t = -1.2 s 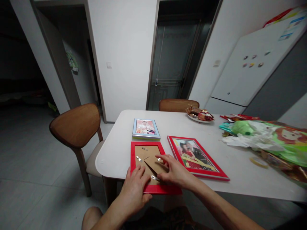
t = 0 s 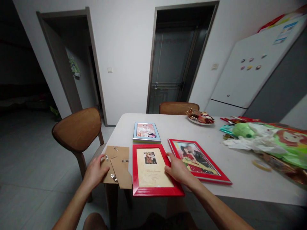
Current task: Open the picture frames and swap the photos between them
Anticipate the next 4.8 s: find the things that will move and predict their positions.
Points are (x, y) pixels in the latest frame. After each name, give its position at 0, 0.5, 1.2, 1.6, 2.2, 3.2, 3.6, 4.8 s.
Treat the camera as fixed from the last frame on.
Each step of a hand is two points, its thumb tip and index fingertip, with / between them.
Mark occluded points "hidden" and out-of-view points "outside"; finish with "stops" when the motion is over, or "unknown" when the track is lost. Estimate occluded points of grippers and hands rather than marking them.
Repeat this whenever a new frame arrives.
brown backing board with stand: (117, 165) (112, 165) (112, 165) (112, 165) (112, 165) (112, 165) (112, 165) (153, 165)
purple wedding photo with cream backing sheet: (153, 167) (156, 161) (130, 164) (132, 165) (135, 147) (156, 165) (153, 167) hidden
left hand: (109, 165)/(107, 156) (162, 183)/(160, 161) (119, 176)/(117, 167) (128, 182)/(128, 167) (133, 161)/(134, 152) (146, 183)/(150, 174) (129, 189)/(134, 171) (148, 185)/(150, 176)
right hand: (169, 166)/(166, 153) (167, 158)/(170, 144) (169, 163)/(166, 156) (159, 163)/(156, 154) (148, 152)/(149, 145) (164, 158)/(158, 153) (159, 160)/(160, 157) (167, 181)/(162, 171)

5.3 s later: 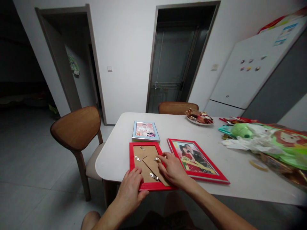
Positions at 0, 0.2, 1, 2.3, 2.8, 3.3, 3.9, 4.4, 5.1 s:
red picture frame: (150, 165) (150, 165) (149, 165) (148, 165) (147, 165) (148, 167) (149, 167) (154, 144) (198, 156)
left hand: (146, 193)/(144, 183) (147, 192)/(144, 182) (145, 192)/(143, 184) (143, 192)/(142, 182) (142, 193)/(142, 183) (143, 196)/(142, 184) (147, 198)/(149, 182) (157, 164)/(154, 157) (187, 173)/(185, 162)
right hand: (159, 164)/(157, 159) (157, 161)/(158, 163) (156, 182)/(152, 183) (148, 181)/(148, 188) (139, 159)/(137, 162) (141, 151)/(142, 154) (148, 146)/(147, 147) (158, 159)/(152, 158) (209, 154)/(206, 148)

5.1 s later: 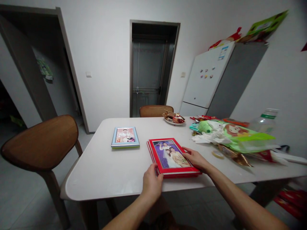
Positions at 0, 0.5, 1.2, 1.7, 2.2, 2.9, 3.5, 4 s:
light blue picture frame: (125, 136) (125, 136) (125, 141) (124, 157) (125, 176) (125, 178) (121, 177) (122, 177)
pink wedding photo: (125, 135) (125, 135) (125, 140) (126, 155) hidden hidden hidden hidden
left hand: (163, 175)/(161, 164) (162, 173)/(161, 155) (120, 153)/(119, 154) (117, 160)/(115, 152) (136, 205)/(143, 194) (113, 212)/(119, 209) (114, 208)/(118, 198) (115, 207)/(120, 197)

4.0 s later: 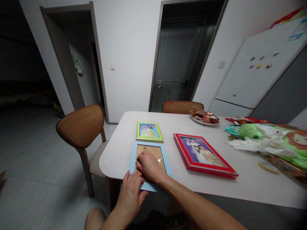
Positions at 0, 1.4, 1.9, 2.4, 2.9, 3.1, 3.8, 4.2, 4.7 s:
light blue picture frame: (151, 165) (153, 162) (153, 162) (153, 162) (155, 161) (160, 158) (157, 163) stops
brown backing board with stand: (151, 163) (157, 158) (123, 160) (120, 161) (115, 159) stops
pink wedding photo: hidden hidden (149, 147) hidden hidden hidden (131, 157) (134, 160) (139, 143)
cream printed paper insert: hidden hidden (159, 170) (152, 159) (154, 160) (159, 157) hidden hidden hidden
left hand: (142, 190)/(147, 183) (145, 176)/(143, 162) (115, 160)/(112, 153) (118, 162)/(118, 153) (148, 177)/(150, 167) (157, 177)/(154, 160) (123, 166)/(121, 158) (127, 174)/(126, 163) (134, 164)/(137, 152)
right hand: (138, 161)/(138, 163) (160, 167)/(157, 158) (162, 169)/(161, 159) (154, 175)/(150, 166) (168, 161)/(168, 148) (169, 155)/(169, 146) (171, 162)/(171, 153) (163, 162)/(161, 153) (145, 151)/(147, 138)

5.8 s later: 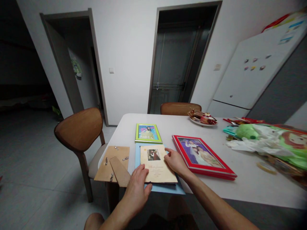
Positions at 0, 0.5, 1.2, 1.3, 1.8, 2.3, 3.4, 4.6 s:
brown backing board with stand: (114, 164) (114, 164) (116, 164) (117, 164) (131, 160) (156, 163) (153, 163) (150, 165)
left hand: (148, 185)/(149, 171) (149, 185)/(151, 176) (106, 181)/(109, 170) (107, 180)/(110, 171) (124, 177)/(126, 174) (148, 182)/(152, 182) (149, 190)/(150, 183) (147, 192)/(149, 177)
right hand: (166, 156)/(163, 149) (162, 157)/(160, 155) (147, 163)/(146, 159) (135, 169)/(134, 163) (143, 177)/(138, 164) (164, 177)/(158, 168) (160, 178)/(155, 178) (142, 165)/(141, 169)

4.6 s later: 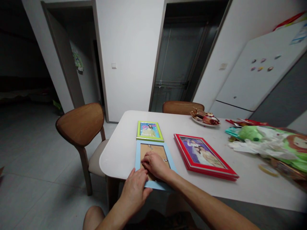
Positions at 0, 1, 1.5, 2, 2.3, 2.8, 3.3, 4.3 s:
light blue picture frame: (154, 164) (156, 168) (157, 168) (177, 150) (198, 141) (205, 151) stops
brown backing board with stand: (154, 162) (155, 166) (157, 166) (173, 146) hidden hidden hidden hidden
pink wedding photo: hidden hidden hidden hidden (199, 139) (205, 150) stops
lime green picture frame: (150, 131) (150, 131) (150, 131) (150, 131) (150, 131) (150, 131) (150, 130) (145, 149)
left hand: (149, 189)/(151, 174) (150, 196)/(151, 183) (151, 195)/(153, 182) (173, 173)/(170, 167) (186, 152)/(176, 135) (187, 165)/(184, 152) (148, 156)/(147, 148) (145, 161)/(138, 149)
right hand: (143, 162)/(143, 165) (151, 146)/(153, 148) (159, 142)/(157, 144) unknown

